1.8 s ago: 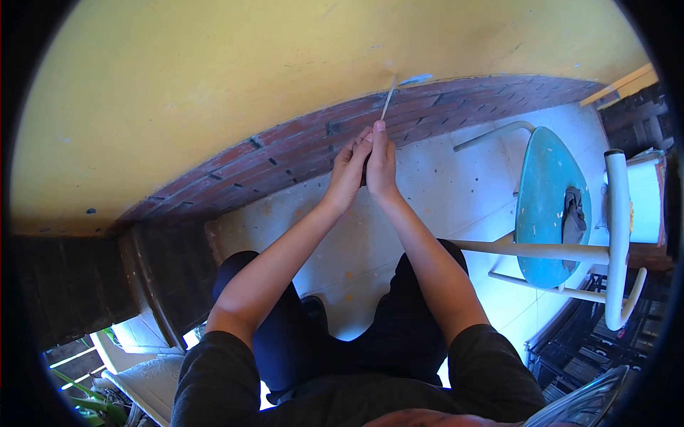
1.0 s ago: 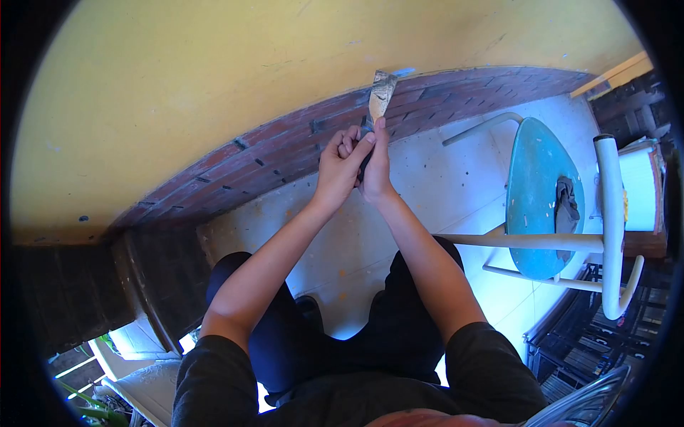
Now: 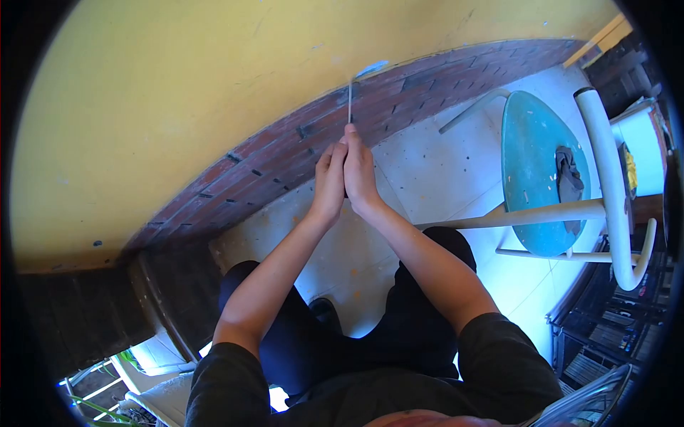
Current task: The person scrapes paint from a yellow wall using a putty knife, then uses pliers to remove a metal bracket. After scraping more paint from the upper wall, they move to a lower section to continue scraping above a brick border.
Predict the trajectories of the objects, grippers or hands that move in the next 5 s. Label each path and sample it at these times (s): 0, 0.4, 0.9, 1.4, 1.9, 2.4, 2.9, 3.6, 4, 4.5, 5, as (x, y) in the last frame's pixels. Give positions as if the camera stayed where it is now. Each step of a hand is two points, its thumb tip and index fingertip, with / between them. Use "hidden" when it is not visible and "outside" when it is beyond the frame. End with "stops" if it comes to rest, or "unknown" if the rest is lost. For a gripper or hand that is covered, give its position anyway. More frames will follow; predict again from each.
metal putty knife with dark handle: (349, 122) (347, 109) (348, 111) (357, 97) (361, 98) (359, 104) (355, 103) (359, 106) stops
left hand: (339, 141)/(352, 142) (331, 131)/(353, 133) (334, 132)/(354, 135) (340, 114)/(355, 126) (344, 115)/(357, 124) (340, 124)/(355, 131) (336, 125)/(347, 126) (372, 151)/(359, 129) (329, 195)/(323, 187) (326, 159)/(322, 157) (339, 157)/(332, 145)
right hand: (355, 126)/(336, 151) (341, 114)/(332, 133) (343, 115)/(337, 136) (354, 101)/(336, 123) (360, 99)/(340, 122) (359, 106)/(341, 129) (354, 105)/(337, 128) (358, 104)/(343, 127) (354, 108)/(346, 124) stops

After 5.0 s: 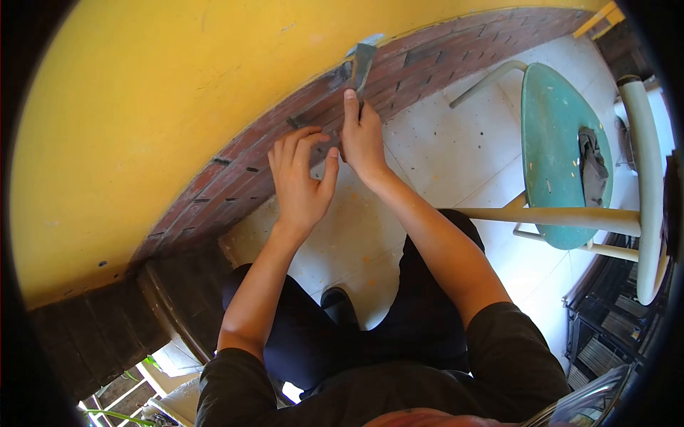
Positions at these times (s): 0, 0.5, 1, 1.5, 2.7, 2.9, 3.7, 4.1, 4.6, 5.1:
metal putty knife with dark handle: (356, 90) (359, 89) (360, 90) (388, 105) (330, 96) (331, 98) (364, 74) (353, 82) stops
left hand: (333, 152)/(325, 138) (336, 153)/(324, 119) (331, 152)/(329, 138) (336, 151)/(336, 130) (326, 115)/(339, 112) (329, 117)/(341, 112) (305, 121)/(317, 108) (311, 120)/(320, 104) (309, 140)/(307, 114) (293, 147)/(288, 119)
right hand: (348, 93)/(342, 110) (350, 94)/(343, 117) (351, 94)/(344, 119) (341, 122)/(377, 115) (326, 106)/(314, 120) (329, 102)/(314, 131) (367, 74)/(336, 110) (356, 83)/(332, 122) (362, 80)/(331, 118) (361, 79)/(330, 118)

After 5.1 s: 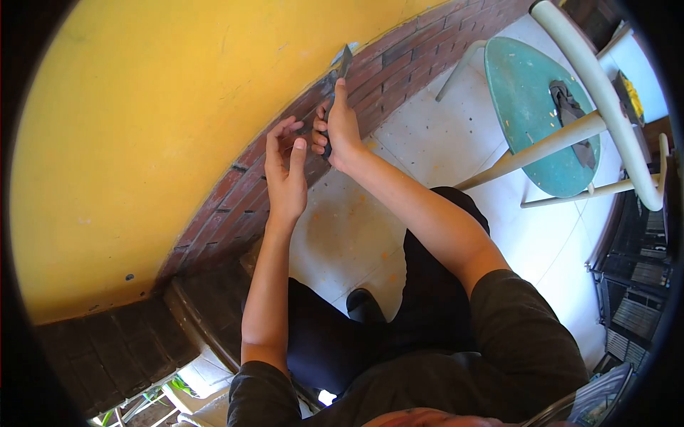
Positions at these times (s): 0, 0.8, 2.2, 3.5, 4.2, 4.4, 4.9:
metal putty knife with dark handle: (340, 86) (345, 80) (330, 93) (320, 100) (321, 96) (331, 84) (330, 86)
left hand: (299, 140)/(292, 120) (303, 137)/(292, 118) (313, 126)/(317, 118) (300, 128)/(309, 124) (295, 132)/(313, 127) (293, 129)/(311, 122) (285, 128)/(311, 122)
right hand: (345, 80)/(326, 116) (351, 76)/(331, 111) (331, 92)/(323, 127) (323, 97)/(316, 137) (324, 98)/(310, 136) (330, 87)/(312, 128) (333, 83)/(322, 125)

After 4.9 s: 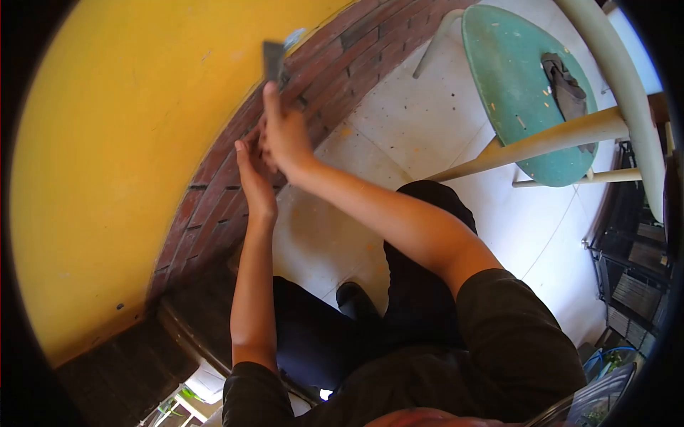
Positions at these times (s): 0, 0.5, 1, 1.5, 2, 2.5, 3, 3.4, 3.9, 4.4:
metal putty knife with dark handle: (273, 86) (288, 66) (282, 83) (287, 81) (292, 78) (304, 60) (299, 73) (288, 84) (310, 55) (276, 99)
left hand: (232, 141)/(264, 126) (245, 139)/(276, 124) (248, 144)/(279, 128) (254, 138)/(282, 132) (249, 137)/(274, 123) (249, 138)/(271, 120) (282, 135)/(279, 122) (278, 135)/(277, 123) (262, 131)/(268, 115) (279, 127)/(277, 112)
right hand: (275, 82)/(270, 132) (293, 62)/(279, 109) (282, 76)/(271, 122) (292, 76)/(277, 121) (299, 75)/(282, 121) (310, 55)/(292, 100) (301, 70)/(291, 113) (292, 79)/(280, 121) (315, 50)/(295, 94) (272, 103)/(277, 135)

